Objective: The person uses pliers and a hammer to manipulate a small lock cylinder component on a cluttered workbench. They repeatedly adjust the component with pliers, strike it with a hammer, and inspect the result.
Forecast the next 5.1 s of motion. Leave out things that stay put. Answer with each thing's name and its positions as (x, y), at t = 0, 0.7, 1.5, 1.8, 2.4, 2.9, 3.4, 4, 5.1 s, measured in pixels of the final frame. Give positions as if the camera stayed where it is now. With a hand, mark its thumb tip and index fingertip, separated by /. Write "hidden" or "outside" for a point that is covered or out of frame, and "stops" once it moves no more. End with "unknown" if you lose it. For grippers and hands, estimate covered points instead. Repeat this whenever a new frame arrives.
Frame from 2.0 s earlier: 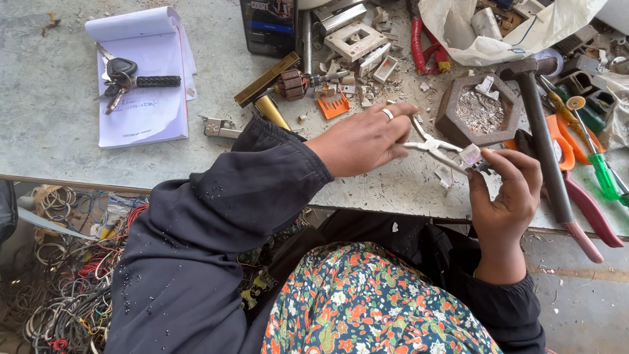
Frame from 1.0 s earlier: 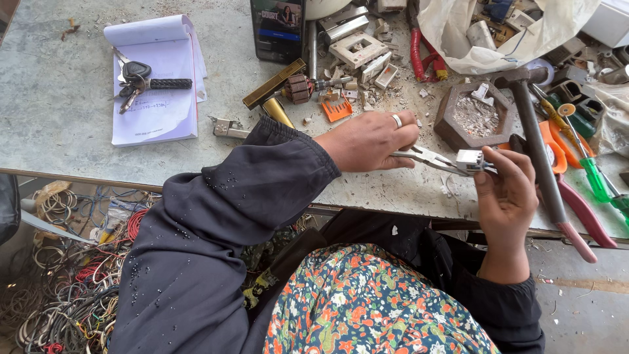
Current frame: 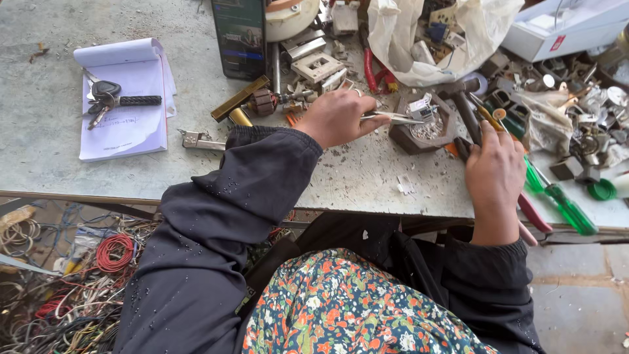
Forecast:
silver needle-nose pliers: (391, 117) (396, 112) (401, 105) (405, 107) (405, 107) (401, 106) (402, 107) (401, 109) (403, 89)
claw hammer: (474, 128) (477, 137) (480, 122) (464, 131) (490, 116) (460, 124) (492, 131) (488, 136) (515, 150)
small white and blue component: (421, 108) (420, 105) (426, 104) (428, 106) (428, 104) (425, 102) (426, 103) (432, 102) (438, 67)
small slotted silver casing: (420, 108) (419, 104) (426, 103) (428, 105) (427, 103) (424, 101) (426, 102) (432, 101) (434, 65)
left hand: (388, 123)/(361, 117) (392, 112)/(369, 113) (399, 107)/(370, 113) (400, 107)/(369, 119) (399, 109)/(367, 116) (399, 108)/(371, 116) (394, 112)/(365, 119) (392, 120)/(367, 104) (392, 96)/(381, 105)
right hand: (475, 148)/(488, 121) (466, 167)/(496, 135) (465, 148)/(489, 109) (451, 153)/(469, 118) (467, 152)/(493, 117) (450, 148)/(470, 108) (477, 164)/(508, 130) (486, 156)/(499, 122) (496, 114)/(506, 107)

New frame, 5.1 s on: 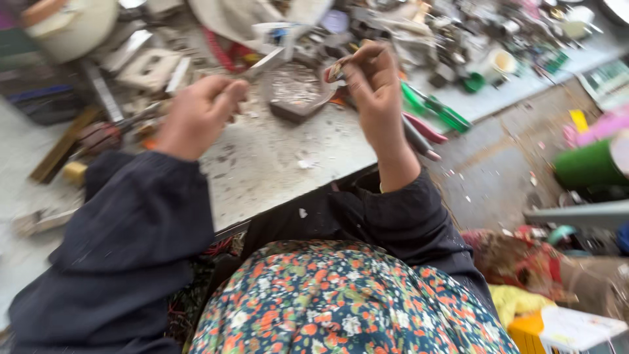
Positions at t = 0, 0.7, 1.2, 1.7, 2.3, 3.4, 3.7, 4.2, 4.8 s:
silver needle-nose pliers: (254, 71) (242, 77) (263, 95) (238, 91) stops
small white and blue component: (275, 34) (270, 42) (302, 71) (310, 80) (274, 112) (292, 110) (293, 110) (288, 108) (339, 76)
small slotted silver casing: (270, 33) (274, 44) (302, 70) (307, 80) (266, 113) (274, 112) (272, 110) (273, 111) (224, 66)
left hand: (241, 85)/(241, 95) (230, 92)/(240, 102) (245, 103)/(255, 121) (237, 97)/(235, 96) (273, 127)/(274, 97) (277, 126)/(280, 98) (278, 125)/(279, 98) (276, 123)/(278, 98) (223, 81)/(225, 57)
right hand: (348, 66)/(355, 55) outside (303, 87)/(297, 54) (313, 92)/(321, 71) (282, 126)/(283, 103) (303, 119)/(294, 96) (304, 119)/(286, 95) (292, 116)/(289, 99) (347, 69)/(336, 67)

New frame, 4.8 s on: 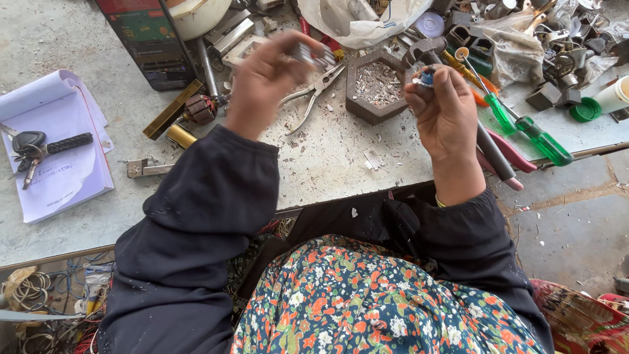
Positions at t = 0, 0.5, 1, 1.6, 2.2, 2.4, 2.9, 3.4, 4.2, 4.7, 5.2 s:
small white and blue component: (425, 79) (376, 106) (365, 123) (367, 124) (368, 122) (368, 124) (369, 122) (362, 122) (363, 126) (362, 121) (307, 51)
small slotted silver casing: (314, 56) hidden hidden hidden hidden hidden hidden hidden hidden hidden (326, 98)
left hand: (310, 69)/(317, 47) (352, 132)/(353, 95) (356, 130)/(361, 109) (357, 130)/(359, 119) (359, 135)/(367, 110) (357, 132)/(364, 110) (360, 135)/(362, 113) (359, 135)/(369, 110) (356, 135)/(367, 110) (357, 126)/(365, 110) (298, 62)/(299, 44)
right hand: (436, 72)/(423, 69) (386, 108)/(387, 93) (369, 135)/(374, 120) (371, 136)/(378, 120) (372, 135)/(380, 118) (372, 133)/(379, 116) (371, 134)/(378, 116) (369, 131)/(373, 119) (367, 131)/(372, 125) (373, 133)/(374, 121) (380, 177)/(382, 154)

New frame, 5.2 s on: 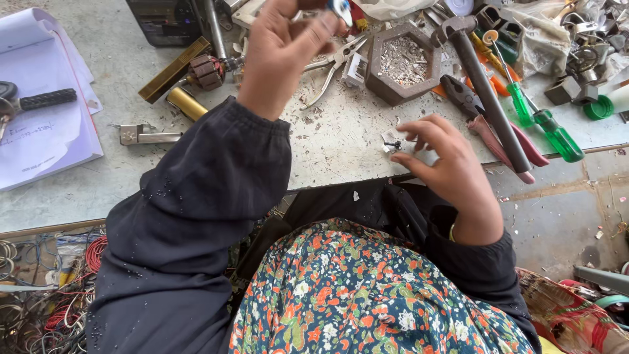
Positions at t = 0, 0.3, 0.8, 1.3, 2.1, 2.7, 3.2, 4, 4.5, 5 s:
small white and blue component: (340, 9) hidden hidden hidden (352, 47) (358, 54) (360, 54) outside (327, 8) (340, 14)
small black pin: (392, 146) (390, 142) (387, 116) (372, 106) (372, 106) (372, 106) (372, 106) (372, 106) hidden hidden
left hand: (329, 20)/outside outside unknown
right hand: (397, 160)/(401, 136) (389, 147)/(383, 135) (388, 123)/(385, 106) (387, 123)/(389, 117) (503, 108)/(506, 94) (530, 116)/(531, 111) (508, 117)/(514, 110) (520, 119)/(526, 110) (329, 101)/(329, 83) (311, 89)/(324, 85)

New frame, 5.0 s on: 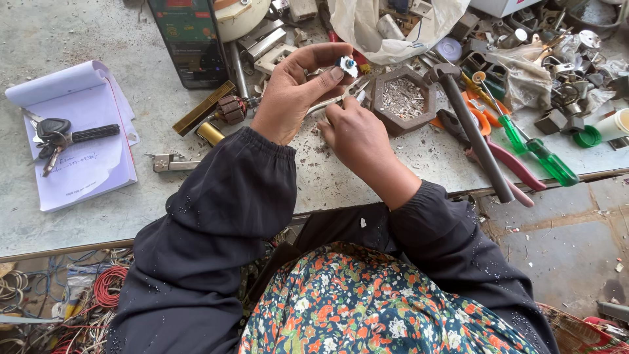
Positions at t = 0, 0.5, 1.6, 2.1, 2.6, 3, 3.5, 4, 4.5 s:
silver needle-nose pliers: (346, 95) (348, 103) (375, 107) (387, 114) (378, 134) (372, 137) (418, 128) (423, 137) (415, 121)
small white and blue component: (349, 65) (348, 66) (346, 68) (361, 81) (369, 92) (369, 92) (426, 95) (404, 126) (413, 95)
left hand: (336, 72)/(344, 49) (339, 73)/(344, 48) (337, 76)/(342, 61) (352, 88)/(358, 72) (358, 98)/(366, 83) (359, 99)/(367, 83) (381, 155)/(391, 96) (383, 169)/(398, 138) (388, 147)/(393, 143)
right hand: (324, 125)/(335, 121) (352, 125)/(346, 109) (373, 155)/(371, 142) (376, 150)/(385, 123) (376, 149)/(384, 127) (373, 160)/(375, 122) (396, 142)/(392, 132) (376, 147)/(379, 137) (405, 145)/(419, 117)

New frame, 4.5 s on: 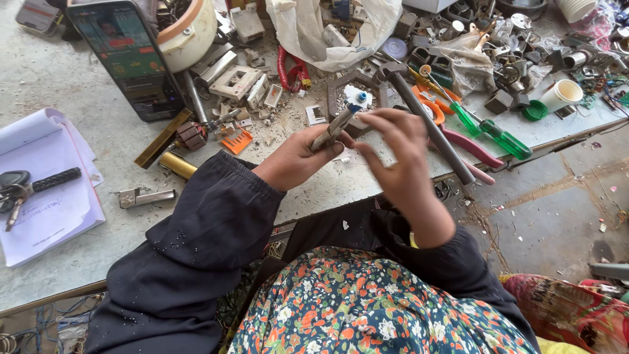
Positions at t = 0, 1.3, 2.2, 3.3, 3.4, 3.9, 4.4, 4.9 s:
silver needle-nose pliers: (335, 126) (304, 120) (322, 124) (326, 142) (325, 141) (330, 139) (325, 141) (325, 144)
pink-handled combination pliers: (450, 138) (429, 138) (427, 166) (375, 193) (371, 192) (389, 190) (374, 204) (374, 213)
small white and blue component: (358, 97) (340, 111) (362, 121) (360, 154) (358, 154) (366, 141) (367, 151) (369, 163)
left hand: (343, 150)/(349, 145) (315, 126)/(307, 122) (313, 137)/(303, 128) (317, 140)/(305, 134) (316, 141)/(308, 134) (320, 148)/(310, 140) (314, 141)/(304, 134) (315, 135)/(301, 127)
right hand: (357, 146)/(365, 118) (440, 146)/(444, 130) (414, 179)/(428, 149) (360, 238)/(372, 174) (357, 231)/(374, 178) (388, 214)/(379, 177) (373, 231)/(382, 188) (379, 256)/(378, 198)

